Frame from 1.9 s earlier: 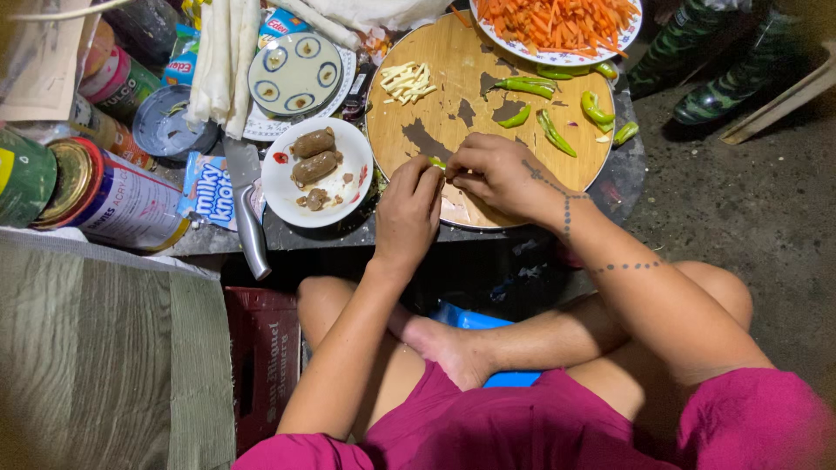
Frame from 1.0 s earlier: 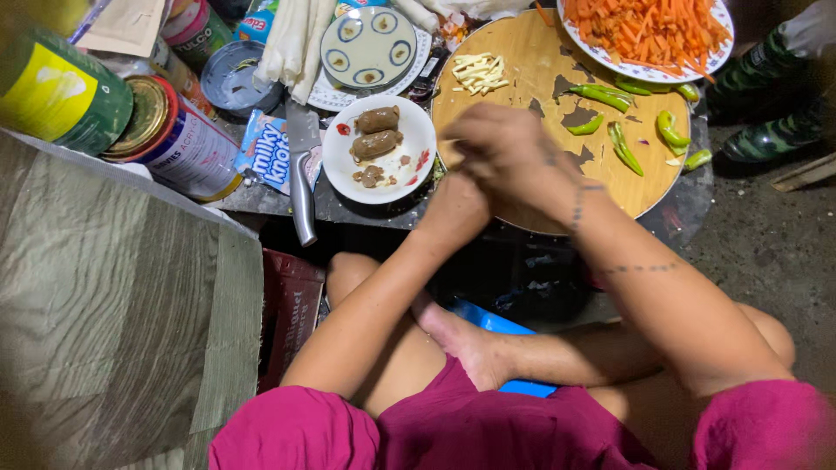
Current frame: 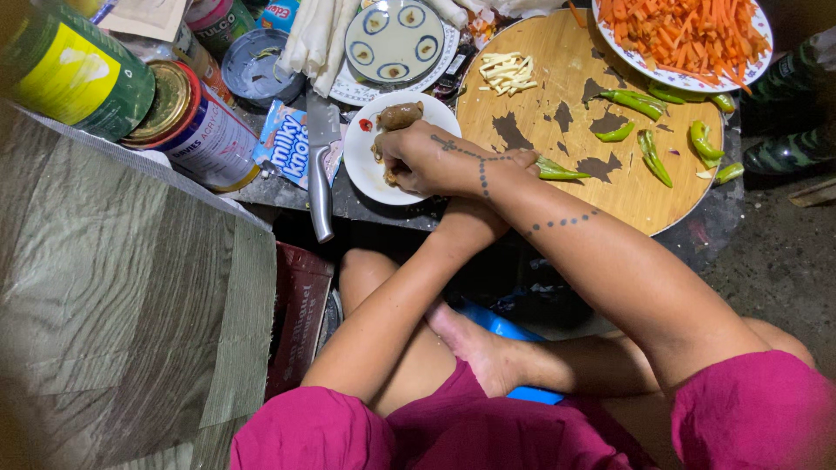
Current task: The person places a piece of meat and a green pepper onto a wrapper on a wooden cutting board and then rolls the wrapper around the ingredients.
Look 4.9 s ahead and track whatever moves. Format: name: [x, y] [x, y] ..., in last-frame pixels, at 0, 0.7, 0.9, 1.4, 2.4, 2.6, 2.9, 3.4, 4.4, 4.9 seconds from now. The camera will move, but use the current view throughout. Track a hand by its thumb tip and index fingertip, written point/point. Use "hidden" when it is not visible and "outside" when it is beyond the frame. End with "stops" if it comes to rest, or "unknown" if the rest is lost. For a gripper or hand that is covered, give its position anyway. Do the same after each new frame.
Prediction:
small piece of brown meat: hidden hidden hidden hidden [413, 169] [401, 176] [415, 169] [550, 164] [539, 164] [538, 165]
left hand: [530, 187]/[537, 169] [524, 190]/[530, 170] [524, 190]/[530, 171] [525, 191]/[530, 173] [519, 191]/[524, 177] [519, 189]/[524, 173] [508, 185]/[516, 158] [525, 186]/[529, 169] stops
right hand: [397, 176]/[394, 166] [397, 174]/[404, 171] [398, 173]/[405, 168] [400, 168]/[406, 160] [413, 163]/[404, 158] [404, 185]/[413, 181] [411, 167]/[399, 152] [558, 170]/[555, 157] [553, 182]/[548, 170] [551, 176]/[561, 170]

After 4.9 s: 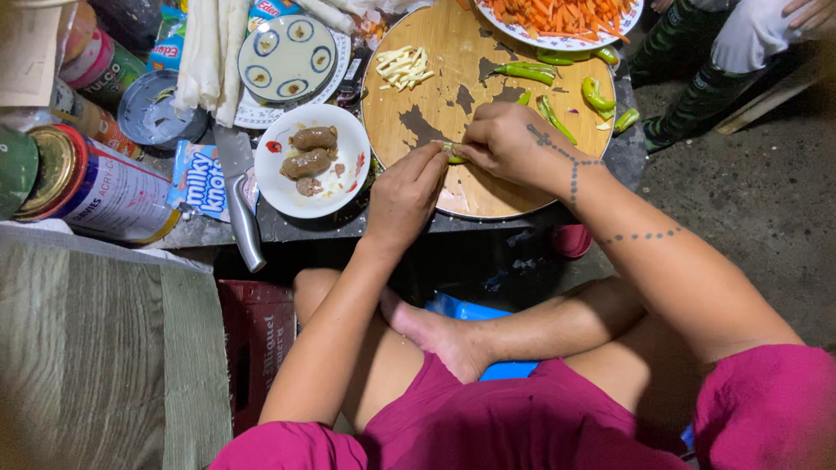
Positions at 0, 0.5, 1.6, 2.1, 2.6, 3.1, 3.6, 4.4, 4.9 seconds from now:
small piece of brown meat: [451, 148] hidden [469, 145] [471, 147] [464, 150] [460, 155] [462, 152] hidden hidden
pinch of cheese strips: hidden hidden hidden hidden hidden hidden [408, 82] [451, 134] [457, 135]
right hand: [465, 156]/[473, 148] [470, 162]/[459, 150] [452, 75]/[448, 65] [424, 78]/[421, 60] [431, 86]/[427, 65] [421, 81]/[414, 62] [418, 92]/[408, 74] [457, 139]/[461, 125] [467, 136]/[462, 123]

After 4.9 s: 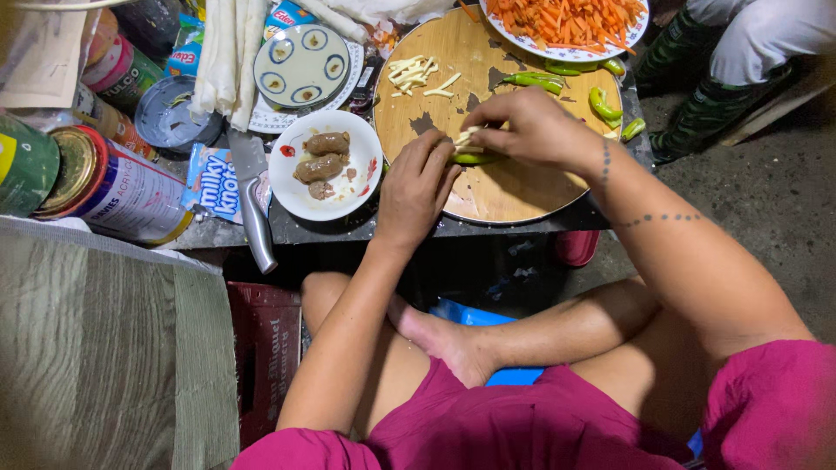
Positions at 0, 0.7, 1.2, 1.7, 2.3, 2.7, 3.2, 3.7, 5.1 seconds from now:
pinch of cheese strips: [466, 141] [473, 153] [472, 158] [471, 163] [463, 165] [466, 166] [470, 166] [474, 166] hidden
left hand: [458, 170]/[449, 146] [462, 173]/[458, 150] [461, 175]/[462, 150] [465, 175]/[461, 160] [461, 177]/[454, 166] [461, 177]/[452, 166] [463, 179]/[455, 168] [464, 183]/[450, 146] [406, 5]/[406, 3]
right hand: [476, 141]/[471, 129] [486, 156]/[481, 145] [488, 162]/[474, 150] [481, 167]/[478, 156] [473, 173]/[467, 158] [473, 176]/[469, 165] [467, 182]/[461, 163] [526, 129]/[512, 111] [504, 184]/[482, 155]

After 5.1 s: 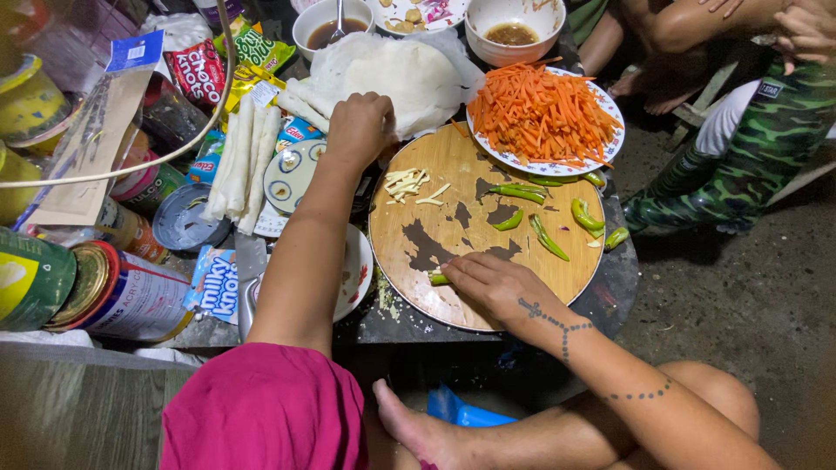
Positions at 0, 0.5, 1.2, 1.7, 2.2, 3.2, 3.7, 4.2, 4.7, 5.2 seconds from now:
slit green pepper: [441, 278] [440, 278] [582, 216] [448, 303] hidden hidden hidden hidden hidden hidden
white spring roll wrapper: [392, 85] [396, 47] [477, 256] [476, 255] [468, 252] [471, 251] [475, 247] [447, 260] [440, 258] [404, 261]
left hand: [385, 122]/[385, 121] [352, 11]/[342, 6] [516, 338]/[523, 319] [440, 339]/[441, 322] [458, 305]/[453, 294] [442, 307]/[454, 285] [450, 292]/[465, 268] [429, 304]/[432, 285] [432, 297]/[433, 268] [452, 314]/[430, 283]
right hand: [471, 295]/[448, 268] [465, 294]/[447, 270] [596, 237]/[599, 211] [469, 318]/[452, 298] [477, 308]/[467, 288] [475, 304]/[470, 291] [481, 297]/[477, 279] [463, 305]/[459, 289] [464, 288]/[453, 273] [403, 231]/[388, 194]

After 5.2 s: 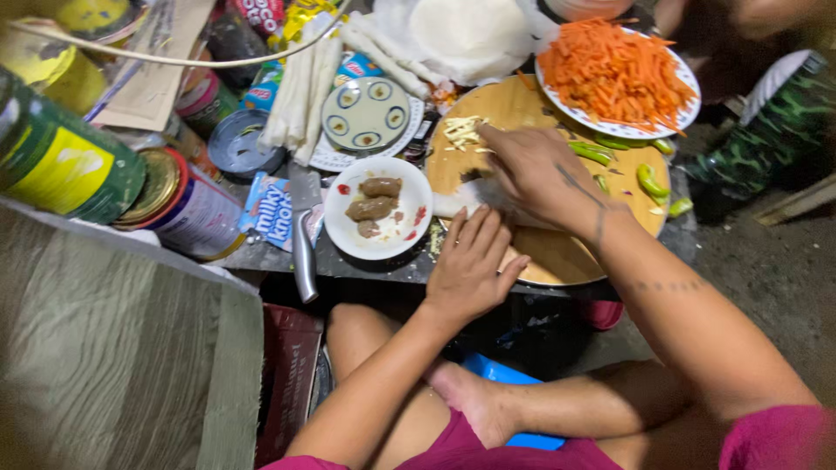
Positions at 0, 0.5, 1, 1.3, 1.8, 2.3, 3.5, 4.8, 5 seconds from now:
white spring roll wrapper: [481, 204] [447, 193] [494, 195] [494, 195] [476, 204] [483, 196] [529, 192] [534, 156] [533, 181]
left hand: [524, 261]/[504, 228] [514, 256]/[499, 213] [513, 245]/[498, 193] [514, 245]/[500, 195] [511, 256]/[493, 236] [520, 244]/[500, 202] [517, 211]/[511, 173] [494, 166]/[492, 147] [520, 187]/[529, 163]
right hand: [490, 170]/[480, 130] [360, 134]/[350, 98] [546, 210]/[520, 143] [526, 208]/[515, 147] [421, 140]/[398, 91] [446, 135]/[409, 75] [539, 226]/[533, 187] [553, 177]/[545, 152] [550, 188]/[525, 186]

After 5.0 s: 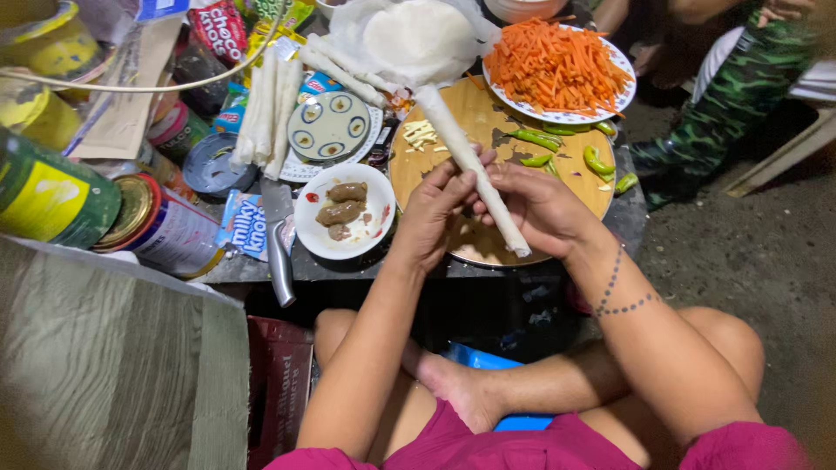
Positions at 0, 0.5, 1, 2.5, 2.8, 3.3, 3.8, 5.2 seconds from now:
slit green pepper: [537, 138] [537, 138] [537, 138] [500, 138] [469, 196] [473, 200] [479, 204] [487, 202]
white spring roll wrapper: [473, 170] [351, 85] [346, 40] [354, 69] hidden hidden hidden hidden
left hand: [467, 177]/[477, 154] [358, 74]/[356, 76] [348, 19]/[342, 33] [467, 212]/[466, 202] [455, 213]/[457, 189] [464, 220]/[468, 203] [460, 225]/[461, 211] [460, 231]/[463, 204]
right hand: [497, 175]/[476, 176] [505, 194]/[494, 186] [528, 188]/[522, 175] [517, 145]/[520, 139] [477, 205]/[482, 195] [481, 224]/[482, 211] [477, 180]/[475, 171] [334, 218]/[328, 214]

